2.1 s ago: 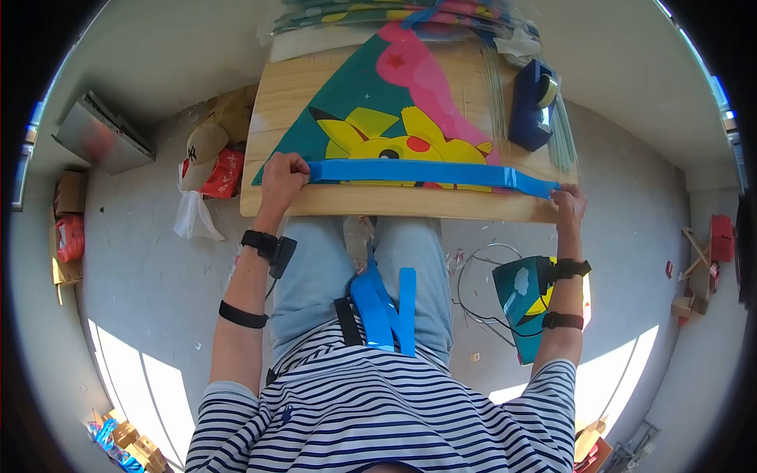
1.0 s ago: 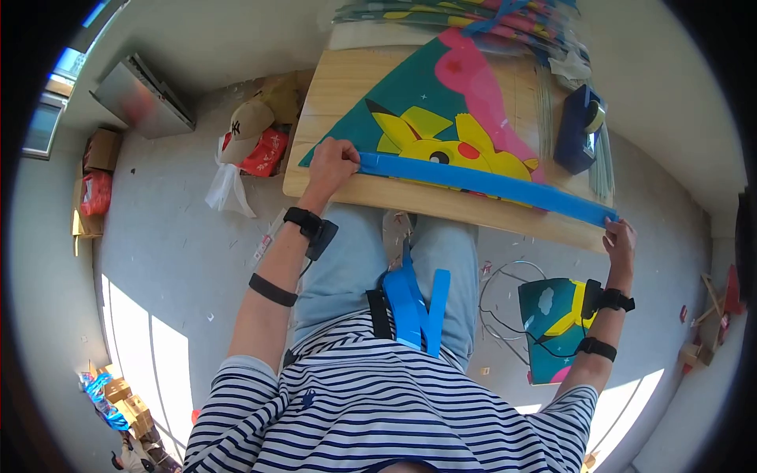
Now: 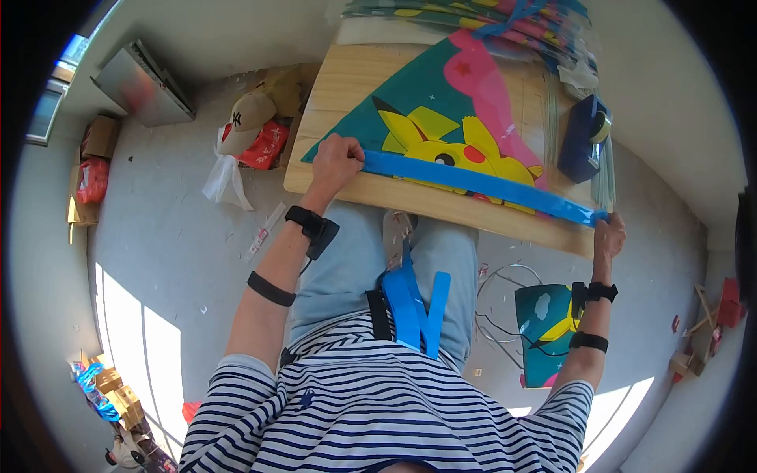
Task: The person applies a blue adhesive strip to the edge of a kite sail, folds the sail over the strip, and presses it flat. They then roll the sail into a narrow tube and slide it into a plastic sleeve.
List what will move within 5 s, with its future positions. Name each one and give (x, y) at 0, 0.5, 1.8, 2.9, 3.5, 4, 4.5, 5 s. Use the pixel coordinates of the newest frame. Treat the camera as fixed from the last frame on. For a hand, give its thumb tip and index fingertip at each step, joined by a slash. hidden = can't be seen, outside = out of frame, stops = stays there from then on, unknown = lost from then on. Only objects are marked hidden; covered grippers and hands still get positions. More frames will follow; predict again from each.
blue plastic strip: (483, 183) (469, 183) (492, 188) (493, 188) (490, 187) (456, 177) (450, 173) (445, 172)
left hand: (358, 165)/(357, 159) (357, 165)/(358, 160) (383, 160)/(387, 157) (391, 176)/(392, 169) (391, 176)/(391, 170) (391, 177)/(392, 171) stops
right hand: (603, 220)/(606, 216) (558, 190)/(570, 180) (381, 197)/(386, 164) (574, 211)/(575, 218) (579, 205)/(582, 213) (478, 177)/(477, 176) (457, 181)/(466, 176) (449, 174)/(457, 167)

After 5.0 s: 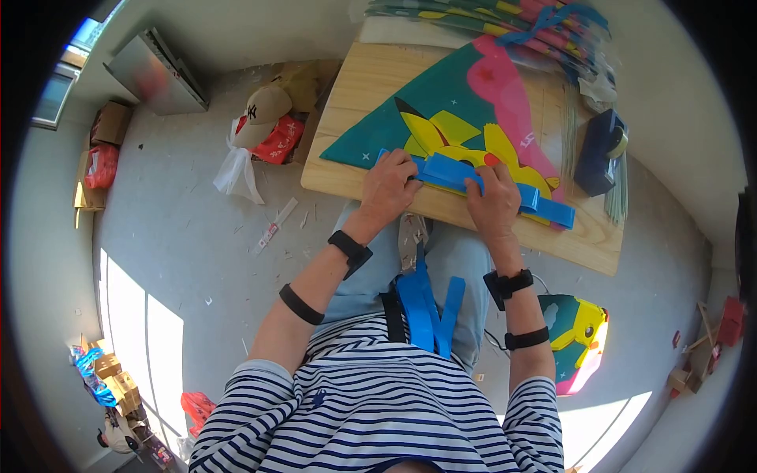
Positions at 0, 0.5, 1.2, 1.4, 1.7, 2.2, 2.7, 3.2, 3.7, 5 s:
blue plastic strip: (466, 179) (461, 177) (457, 179) (452, 179) (453, 179) (466, 181) (478, 189) (485, 190) stops
left hand: (417, 182)/(414, 176) (416, 180)/(414, 176) (417, 180)/(414, 174) (418, 181)/(414, 177) (414, 182)/(412, 175) (445, 191)/(453, 187) (447, 188)/(448, 184) (450, 188)/(451, 186) (451, 187)/(451, 187) (444, 190)/(446, 189)
right hand: (469, 181)/(477, 174) (460, 177)/(465, 162) (456, 185)/(459, 172) (455, 186)/(456, 175) (455, 186)/(457, 177) (457, 185)/(459, 177) (465, 187)/(465, 179) (531, 205)/(532, 198) (539, 204)/(546, 199) (533, 209)/(533, 205)

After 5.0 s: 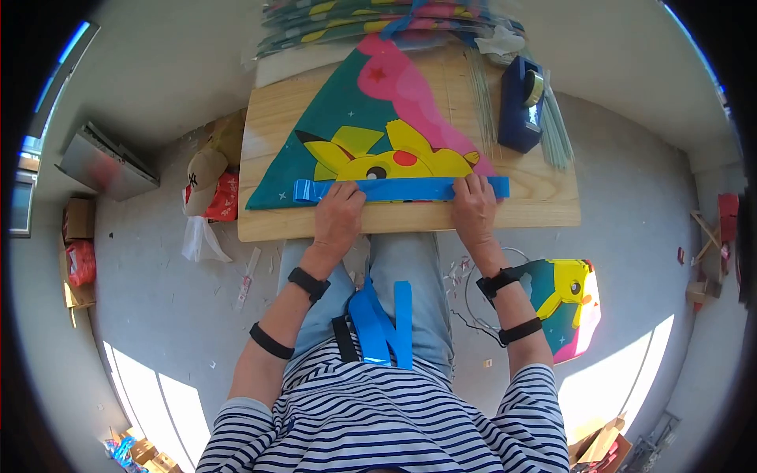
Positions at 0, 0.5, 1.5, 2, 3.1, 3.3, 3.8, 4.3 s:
thin pale kite rod: hidden (555, 133) (560, 147) (616, 193) (370, 188) stops
right hand: (460, 189)/(458, 185) (556, 167)/(559, 167) (558, 189)/(561, 188) (585, 278)/(584, 276) (459, 188)/(454, 186) (459, 189)/(453, 184) (460, 190)/(455, 187) (453, 204)/(449, 190)

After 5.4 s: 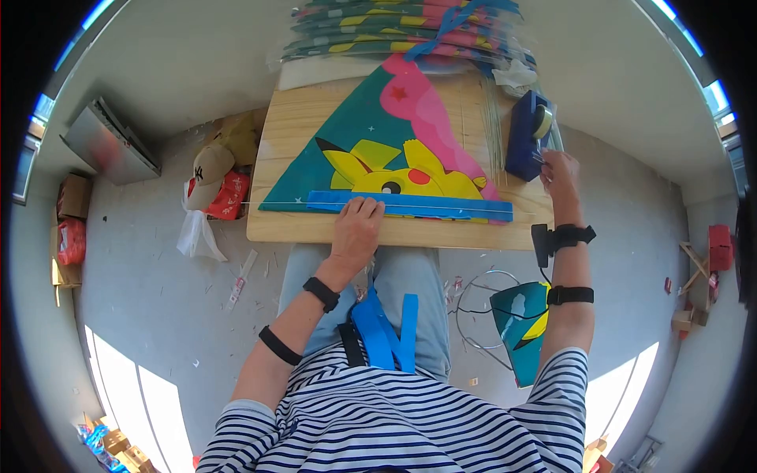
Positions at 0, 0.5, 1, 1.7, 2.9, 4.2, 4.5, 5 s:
blue plastic strip: (410, 206) (411, 206) (411, 205) (411, 207) (408, 206) (395, 203) stops
piece of clear tape: hidden hidden (538, 158) (530, 190) (483, 180) (407, 202) (406, 203) (414, 204)
right hand: (543, 147)/(545, 151) (549, 154)/(546, 162) (550, 154)/(545, 150) (539, 180)/(539, 178) (491, 180)/(491, 184) (406, 205)/(412, 202) (403, 204)/(416, 207) (412, 195)/(413, 203)

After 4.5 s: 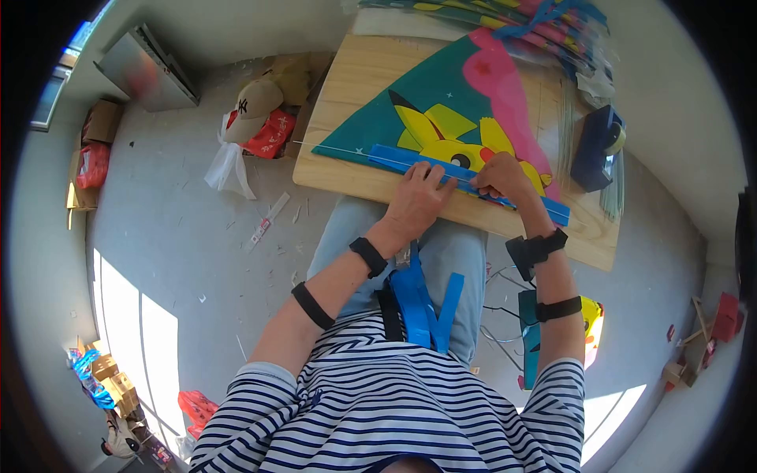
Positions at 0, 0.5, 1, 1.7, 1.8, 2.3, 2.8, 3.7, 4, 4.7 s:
piece of clear tape: (473, 181) (482, 183) (489, 187) hidden hidden hidden hidden hidden hidden hidden
left hand: (436, 195)/(456, 179) (435, 196)/(454, 179) (437, 195)/(455, 178) (434, 197)/(454, 180) (434, 195)/(455, 178) (435, 195)/(455, 179) (433, 195)/(447, 181) (432, 196)/(449, 180) (438, 195)/(450, 182) (439, 188)/(439, 185)
right hand: (470, 181)/(483, 187) (482, 174)/(481, 182) (490, 184)/(493, 179) (496, 181)/(500, 181) (505, 178)/(506, 179) (460, 181)/(460, 173) (457, 180)/(455, 174) (509, 190)/(507, 188) (466, 180)/(464, 176) (480, 197)/(483, 185)

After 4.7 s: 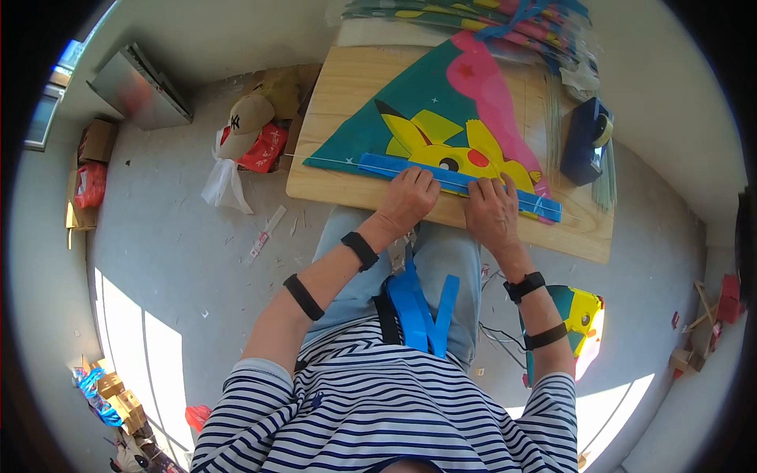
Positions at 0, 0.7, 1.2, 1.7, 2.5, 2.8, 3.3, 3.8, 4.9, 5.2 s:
blue plastic strip: (459, 183) (456, 180) (563, 204) (561, 198) (561, 198) (558, 194) (557, 195) hidden (545, 215) (548, 215)
thin pale kite rod: (444, 181) (440, 179) hidden hidden hidden hidden hidden (574, 212) (551, 218) (557, 217)
left hand: (429, 193)/(429, 189) (424, 185)/(427, 176) (403, 162)/(404, 157) (406, 164)/(403, 154) (413, 156)/(403, 155) (413, 158)/(405, 156) (434, 183)/(437, 163) (444, 207)/(447, 167) (431, 212)/(432, 174) (428, 213)/(432, 175)
right hand: (470, 199)/(472, 187) (476, 192)/(473, 190) (485, 175)/(477, 165) (480, 176)/(475, 167) (475, 172)/(480, 164) (477, 171)/(481, 163) (477, 171)/(481, 163) (530, 180)/(536, 171) (547, 209)/(551, 210) (557, 210)/(564, 206)

